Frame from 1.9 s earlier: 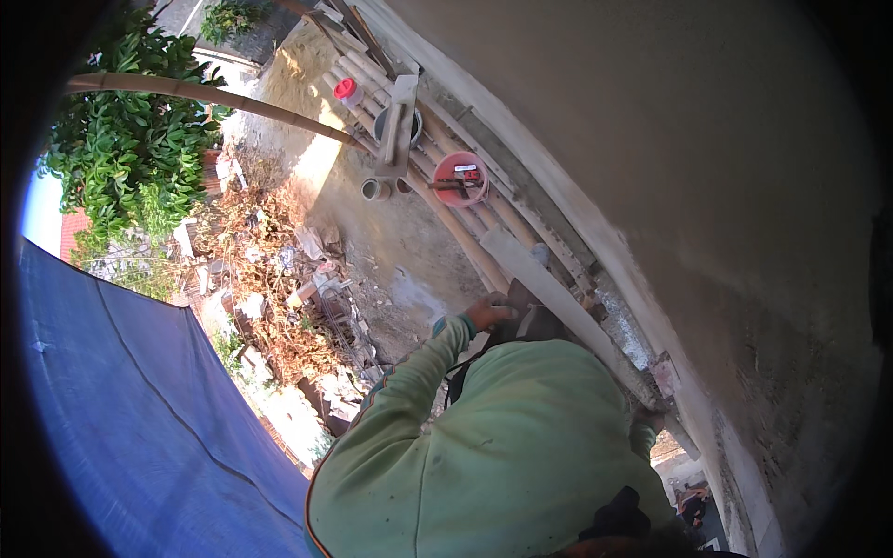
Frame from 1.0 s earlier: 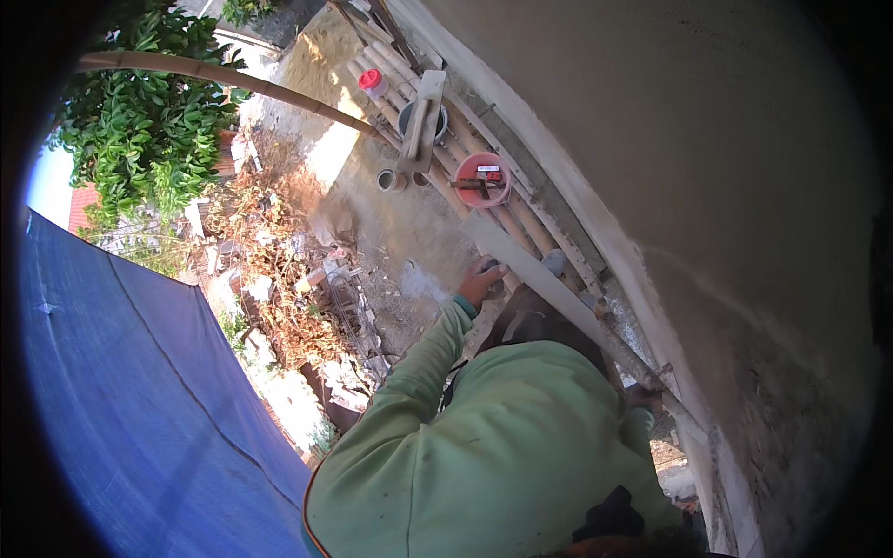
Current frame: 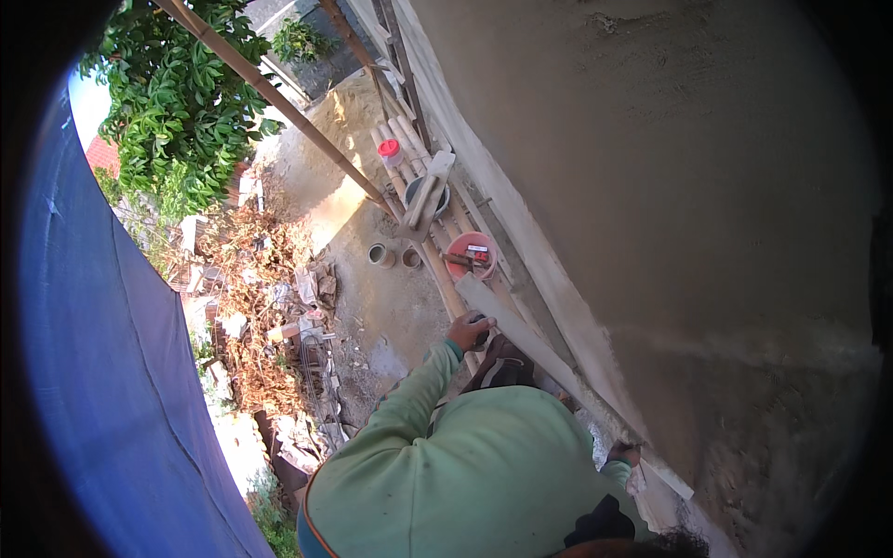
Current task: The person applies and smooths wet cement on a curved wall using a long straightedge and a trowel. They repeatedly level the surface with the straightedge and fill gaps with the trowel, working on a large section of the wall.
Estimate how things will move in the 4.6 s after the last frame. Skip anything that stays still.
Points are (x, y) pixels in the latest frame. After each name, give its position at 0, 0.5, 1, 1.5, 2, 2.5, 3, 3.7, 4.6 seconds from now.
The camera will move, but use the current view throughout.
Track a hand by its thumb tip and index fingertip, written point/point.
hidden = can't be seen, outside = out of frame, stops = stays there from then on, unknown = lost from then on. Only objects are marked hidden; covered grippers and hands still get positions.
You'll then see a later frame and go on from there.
long pale straightedge: (575, 386) (571, 376) (612, 394) (580, 437) (571, 449) (583, 408) (574, 371) (638, 358) (628, 346)
small dark scraper: (479, 332) (468, 326) (465, 291) (467, 262) (486, 258) (486, 258) hidden hidden hidden
left hand: (492, 321)/(489, 323) (465, 305)/(472, 312) (453, 278)/(459, 286) (472, 258)/(470, 267) (482, 314)/(474, 307) (477, 368)/(487, 356) (513, 241)/(516, 249) (573, 196)/(571, 204) (564, 182)/(559, 186)
right hand: (638, 440)/(636, 433) (635, 447)/(636, 442) (633, 467)/(639, 474) (624, 496)/(628, 505) (623, 494)/(625, 496) (607, 463)/(617, 471) (607, 454)/(605, 448) (652, 416)/(646, 412) (640, 372)/(634, 369)

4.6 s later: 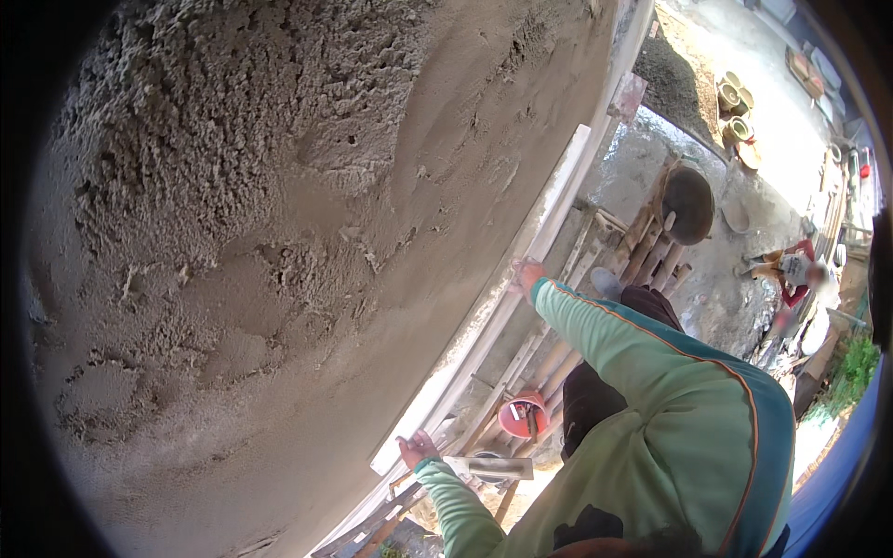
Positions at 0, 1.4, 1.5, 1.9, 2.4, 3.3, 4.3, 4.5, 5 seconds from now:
long pale straightedge: (497, 290) (491, 271) (497, 261) (553, 155) (577, 116) (519, 216) (655, 77) (640, 79) (577, 214)
left hand: (395, 439)/(402, 434) (379, 444)/(384, 439) (381, 441)/(387, 436) (436, 352)/(442, 343) (472, 288)/(478, 278) (385, 428)/(392, 417) (514, 297)/(517, 288) (546, 310)/(554, 298) (439, 408)/(449, 402)
right hand: (514, 256)/(516, 259) (512, 237)/(518, 236) (516, 230)/(520, 228) (579, 99)/(576, 107) (598, 53)/(598, 58) (546, 165)/(547, 165) (670, 3)/(680, 11) (634, 5)/(654, 14) (613, 156)/(612, 162)

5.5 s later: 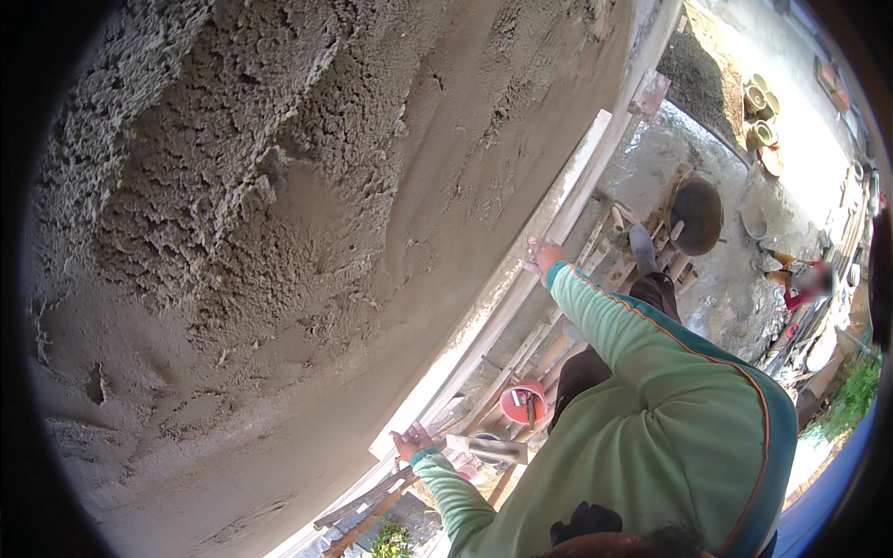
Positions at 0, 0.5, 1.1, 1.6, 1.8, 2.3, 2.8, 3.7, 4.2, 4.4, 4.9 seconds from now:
long pale straightedge: (505, 276) (586, 123) (545, 185) (513, 218) (541, 173) (615, 45) (592, 84) (567, 82) outside (676, 0) (656, 95)
left hand: (388, 433)/(395, 428) (453, 325)/(460, 317) (414, 380)/(422, 369) (368, 437)/(372, 425) (384, 415)/(389, 402) (454, 306)/(461, 291) (425, 344)/(434, 326) (367, 421)/(372, 403) (436, 290)/(442, 253) (461, 325)/(455, 295) (489, 366)/(490, 351)
right hand: (531, 236)/(531, 243) (611, 65)/(616, 69) (584, 113)/(581, 113) (543, 183)/(557, 178) (574, 132)/(582, 131) outside (624, 16)/(629, 23) (605, 17)/(623, 10) unknown

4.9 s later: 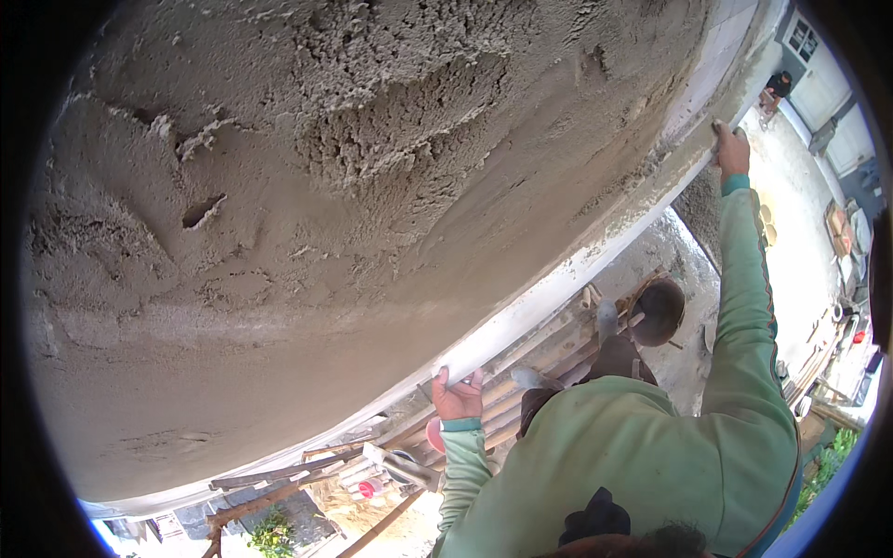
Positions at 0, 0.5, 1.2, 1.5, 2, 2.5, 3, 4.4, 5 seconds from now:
long pale straightedge: (649, 199) (499, 279) (607, 168) (657, 114) (664, 183) (573, 257) (511, 242) (508, 217) (568, 144)
left hand: (443, 372)/(448, 361) (305, 405)/(309, 398) (365, 345)/(372, 339) (456, 269)/(459, 261) (475, 344)/(483, 329) (382, 380)/(388, 374) (309, 400)/(316, 390) (303, 416)/(278, 424) (292, 390)/(284, 396)
right hand: (713, 120)/(714, 128) (550, 244)/(554, 243) (647, 134)/(651, 138) (703, 70)/(698, 77) (703, 105)/(715, 114) (649, 199)/(646, 200) (552, 214)/(564, 210) (561, 177)/(581, 169) (637, 88)/(650, 90)

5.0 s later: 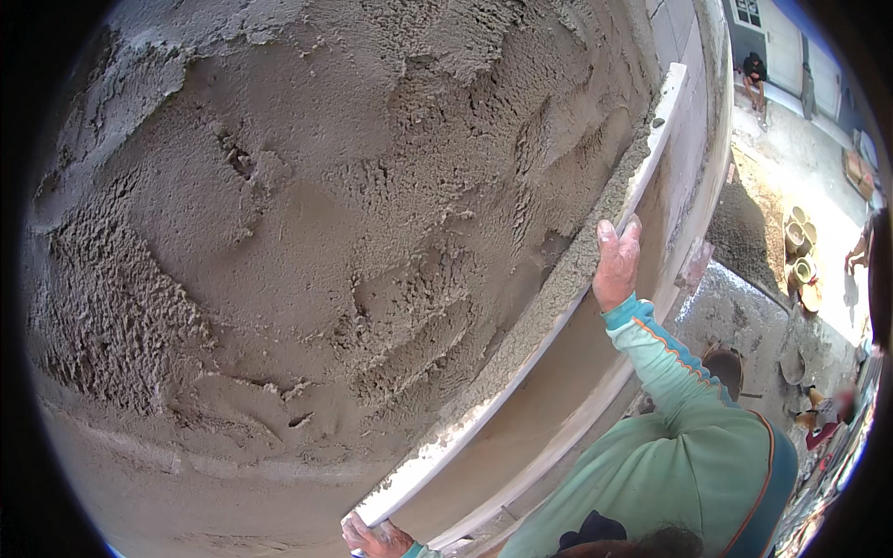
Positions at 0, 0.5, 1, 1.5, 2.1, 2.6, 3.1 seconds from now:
long pale straightedge: (561, 299) (586, 207) (514, 317) (497, 325) (477, 164) (469, 82) (672, 242)
left hand: (366, 516)/(360, 520) (406, 466)/(377, 461) (378, 484)/(356, 483) (332, 513)/(304, 523) (274, 452)/(231, 458) (293, 380)/(223, 364) (580, 463)/(553, 448)
right hand: (606, 225)/(624, 210) (651, 82)/(648, 60) (636, 105)/(633, 82) (593, 191)/(598, 162) (619, 10)/(621, 1) outside (678, 94)/(694, 95)

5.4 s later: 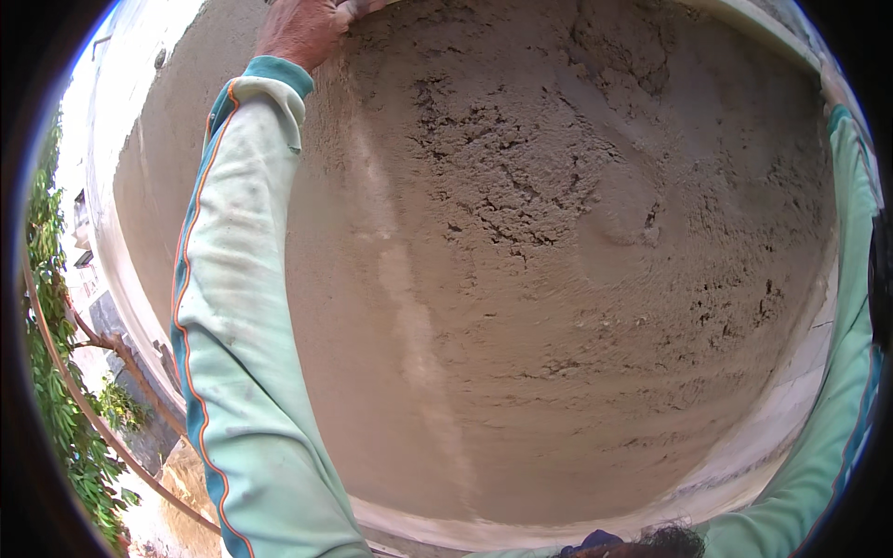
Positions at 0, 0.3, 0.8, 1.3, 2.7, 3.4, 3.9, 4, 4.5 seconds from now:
long pale straightedge: (684, 3) (731, 2) (548, 145) (584, 322) (654, 493) (572, 528) (530, 513) (529, 514) (523, 496)
left hand: outside (269, 40)/(283, 0) (313, 217)/(303, 169) (342, 348)/(349, 322) (440, 525)/(453, 530) (367, 488)/(373, 496) (341, 476)/(354, 482) (343, 477)/(355, 485) (344, 457)/(354, 463)

